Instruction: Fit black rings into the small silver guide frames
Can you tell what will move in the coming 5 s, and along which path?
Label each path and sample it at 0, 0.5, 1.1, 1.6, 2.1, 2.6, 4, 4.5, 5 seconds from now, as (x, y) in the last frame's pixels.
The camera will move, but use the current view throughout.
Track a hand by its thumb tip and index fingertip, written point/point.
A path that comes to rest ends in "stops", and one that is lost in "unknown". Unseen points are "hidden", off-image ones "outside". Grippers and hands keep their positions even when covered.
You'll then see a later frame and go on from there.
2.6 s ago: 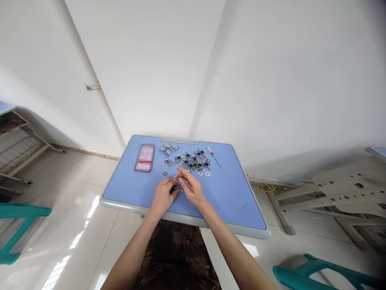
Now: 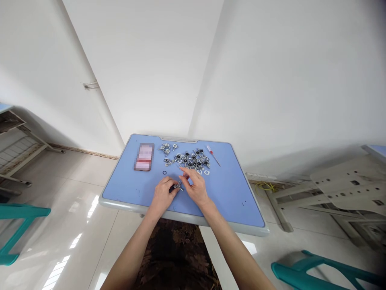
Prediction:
right hand: (182, 176)/(179, 168) (182, 174)/(179, 169) (180, 175)/(176, 170) (182, 176)/(177, 171) (177, 176)/(176, 178) (176, 170)/(178, 172) (177, 177)/(171, 172) (179, 176)/(172, 172) (180, 175)/(173, 172)

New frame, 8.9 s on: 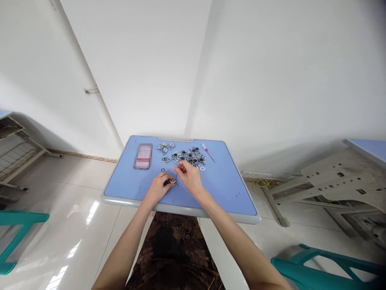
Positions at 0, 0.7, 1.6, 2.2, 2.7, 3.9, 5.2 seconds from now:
right hand: (175, 167)/(177, 168) (177, 171)/(173, 165) (176, 171)/(170, 164) (178, 172)/(171, 164) (176, 170)/(174, 168) (177, 170)/(172, 166) (176, 173)/(169, 167)

